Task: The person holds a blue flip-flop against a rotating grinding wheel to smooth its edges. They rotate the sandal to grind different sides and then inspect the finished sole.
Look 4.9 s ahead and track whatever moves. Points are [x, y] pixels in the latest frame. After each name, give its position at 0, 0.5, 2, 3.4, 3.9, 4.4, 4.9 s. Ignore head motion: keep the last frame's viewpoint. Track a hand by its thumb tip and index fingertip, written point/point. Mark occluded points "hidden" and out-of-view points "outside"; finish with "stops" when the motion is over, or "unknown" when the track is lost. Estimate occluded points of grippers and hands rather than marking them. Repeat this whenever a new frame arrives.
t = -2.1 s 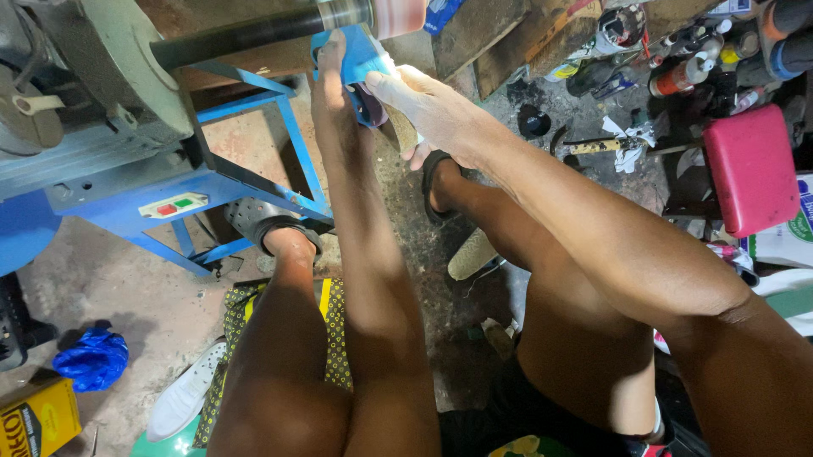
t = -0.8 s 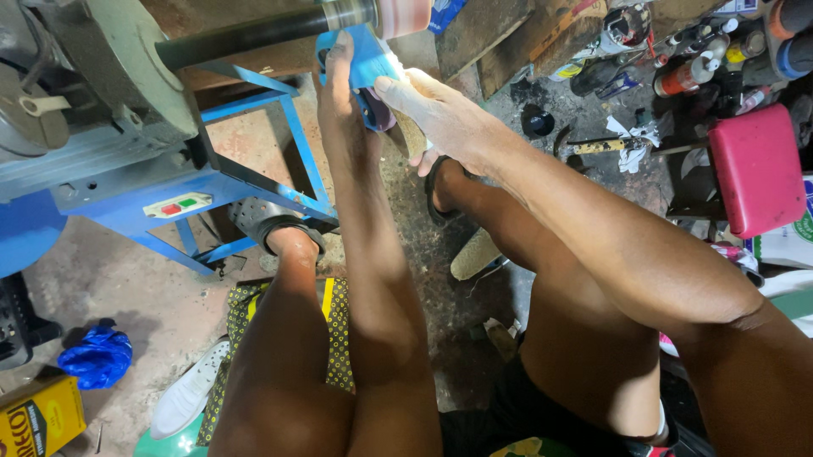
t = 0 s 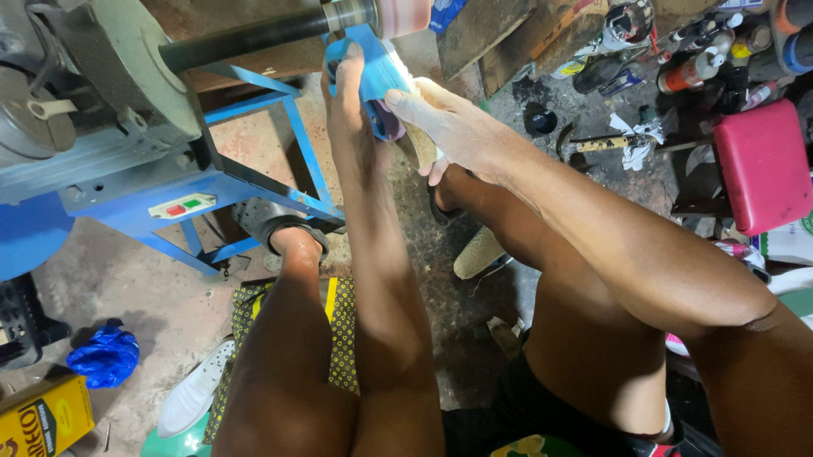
blue sandal with cork sole: [386, 86] [392, 99] [376, 70] [383, 81] [385, 85] [388, 91] [397, 99]
left hand: [348, 54]/[366, 47] [364, 81]/[337, 49] [321, 22]/[362, 22] [336, 47]/[356, 35] [342, 55]/[367, 44] [372, 78]/[378, 45] [355, 74]/[386, 65]
right hand: [392, 100]/[387, 109] [406, 77]/[395, 103] [377, 62]/[369, 77] [390, 84]/[377, 91] [397, 92]/[384, 99] [404, 101]/[387, 102] [411, 91]/[396, 111]

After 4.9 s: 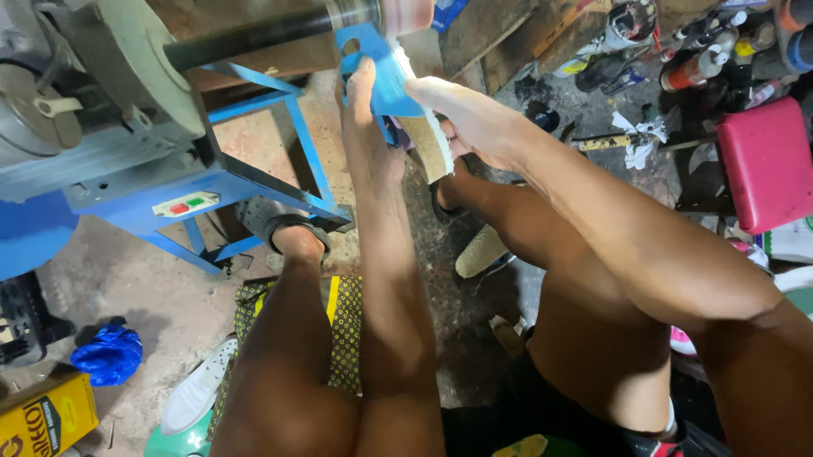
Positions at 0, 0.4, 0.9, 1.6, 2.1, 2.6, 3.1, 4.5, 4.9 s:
left hand: [357, 72]/[388, 63] [344, 64]/[341, 38] [339, 37]/[360, 29] [346, 43]/[360, 30] [350, 47]/[361, 29] [353, 52]/[366, 33] [357, 60]/[359, 40] [357, 48]/[345, 9] [360, 53]/[352, 13]
right hand: [413, 89]/[398, 109] [398, 97]/[381, 98] [395, 73]/[381, 78] [404, 75]/[386, 78] [406, 83]/[388, 86] [412, 89]/[393, 88] [418, 95]/[400, 100] [393, 67]/[379, 69] [401, 74]/[386, 73]

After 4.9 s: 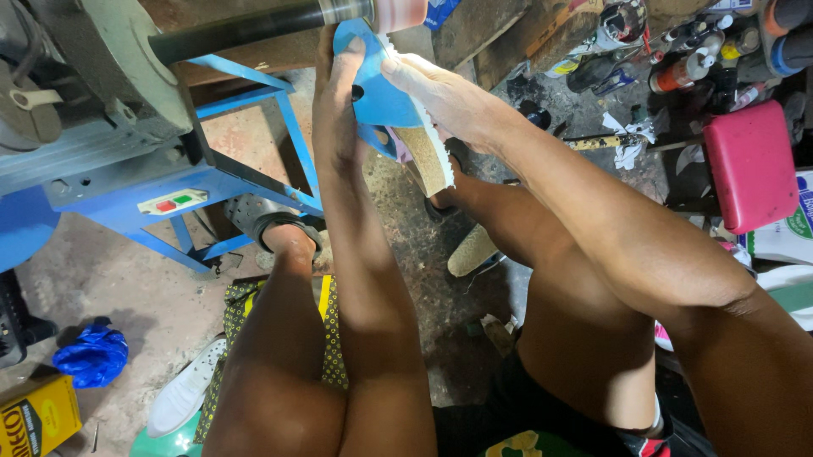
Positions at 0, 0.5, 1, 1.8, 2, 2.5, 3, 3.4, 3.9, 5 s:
blue sandal with cork sole: [395, 108] [397, 113] [402, 118] [394, 110] [396, 112] [401, 117] [404, 124] [406, 131] [389, 124] [398, 128]
left hand: [353, 50]/[344, 9] [357, 60]/[340, 19] [362, 65]/[349, 21] [353, 54]/[345, 15] [354, 54]/[343, 16] [361, 63]/[351, 21] [363, 71]/[352, 26] [368, 78]/[355, 32] [355, 77]/[353, 30] [366, 78]/[351, 32]
right hand: [394, 71]/[378, 71] [392, 78]/[379, 74] [399, 82]/[384, 84] [389, 75]/[380, 73] [390, 74]/[378, 72] [395, 82]/[382, 94] [400, 87]/[385, 94] [406, 99]/[394, 101] [391, 74]/[377, 89] [400, 75]/[382, 95]

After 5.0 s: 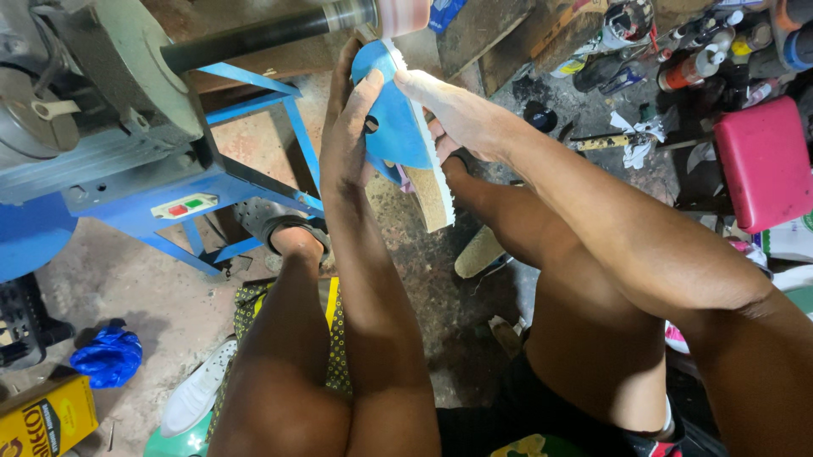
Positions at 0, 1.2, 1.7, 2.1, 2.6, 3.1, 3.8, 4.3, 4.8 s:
blue sandal with cork sole: [403, 131] [401, 131] [405, 137] [396, 131] [387, 119] [390, 123] [398, 130] [402, 135] [401, 141]
left hand: [371, 82]/[356, 38] [374, 82]/[356, 37] [382, 98]/[359, 40] [371, 88]/[360, 42] [353, 67]/[352, 26] [359, 75]/[353, 27] [369, 82]/[356, 34] [379, 93]/[360, 39] [383, 108]/[357, 45]
right hand: [404, 79]/[387, 99] [404, 78]/[384, 100] [408, 88]/[387, 88] [398, 86]/[386, 96] [388, 62]/[382, 98] [395, 66]/[382, 94] [401, 78]/[383, 88] [405, 86]/[387, 84] [406, 103]/[385, 88]

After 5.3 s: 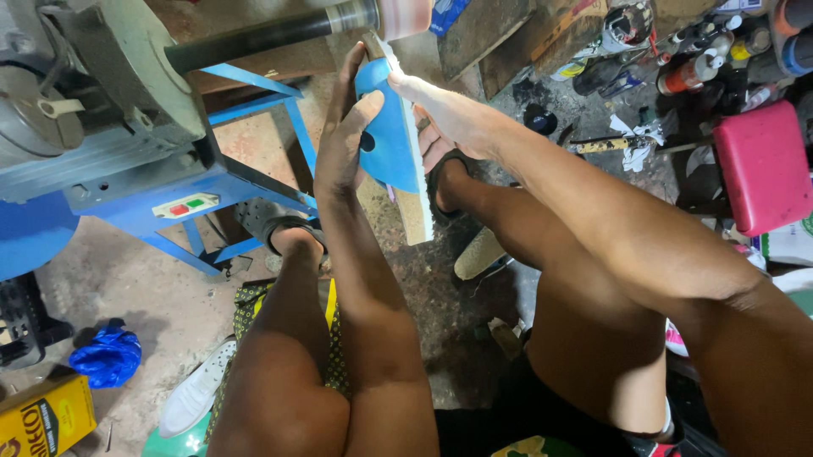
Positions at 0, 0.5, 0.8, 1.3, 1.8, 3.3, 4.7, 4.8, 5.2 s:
left hand: [374, 101]/[359, 45] [375, 98]/[357, 41] [382, 106]/[358, 45] [388, 118]/[362, 49] [404, 128]/[380, 44] [402, 92]/[378, 38] [422, 119]/[362, 33] [427, 124]/[362, 36] [430, 128]/[366, 32]
right hand: [399, 79]/[383, 119] [401, 70]/[381, 112] [406, 77]/[383, 107] [408, 92]/[385, 106] [404, 95]/[388, 89] [380, 62]/[374, 93] [393, 85]/[382, 74] [392, 91]/[385, 68] [391, 103]/[382, 70]

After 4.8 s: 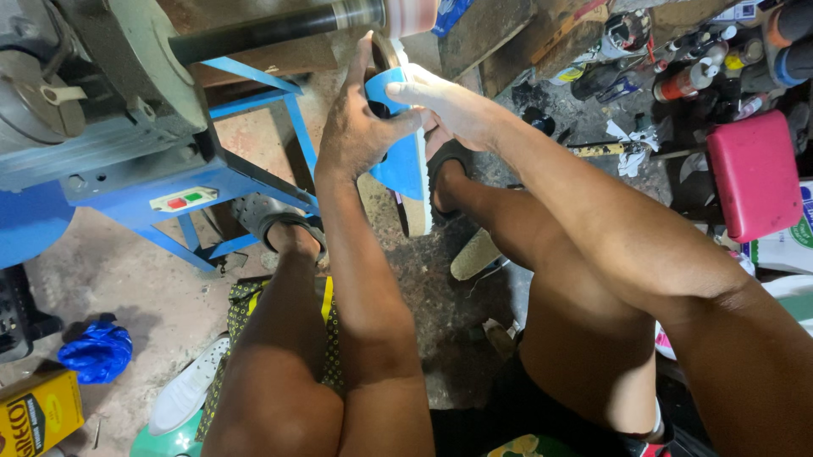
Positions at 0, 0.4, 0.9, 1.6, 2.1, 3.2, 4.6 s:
blue sandal with cork sole: [403, 142] [403, 144] [398, 141] [396, 117] [391, 107] [389, 111] [362, 90]
left hand: [428, 124]/[366, 34] [431, 127]/[370, 30] [430, 130]/[370, 33] [429, 134]/[369, 39] [427, 122]/[363, 26] [426, 130]/[366, 31] [359, 80]/[368, 75]
right hand: [394, 90]/[387, 67] [393, 101]/[384, 68] [396, 108]/[390, 61] [385, 92]/[387, 57] [377, 74]/[385, 52] [378, 88]/[375, 53] [370, 86]/[365, 59]

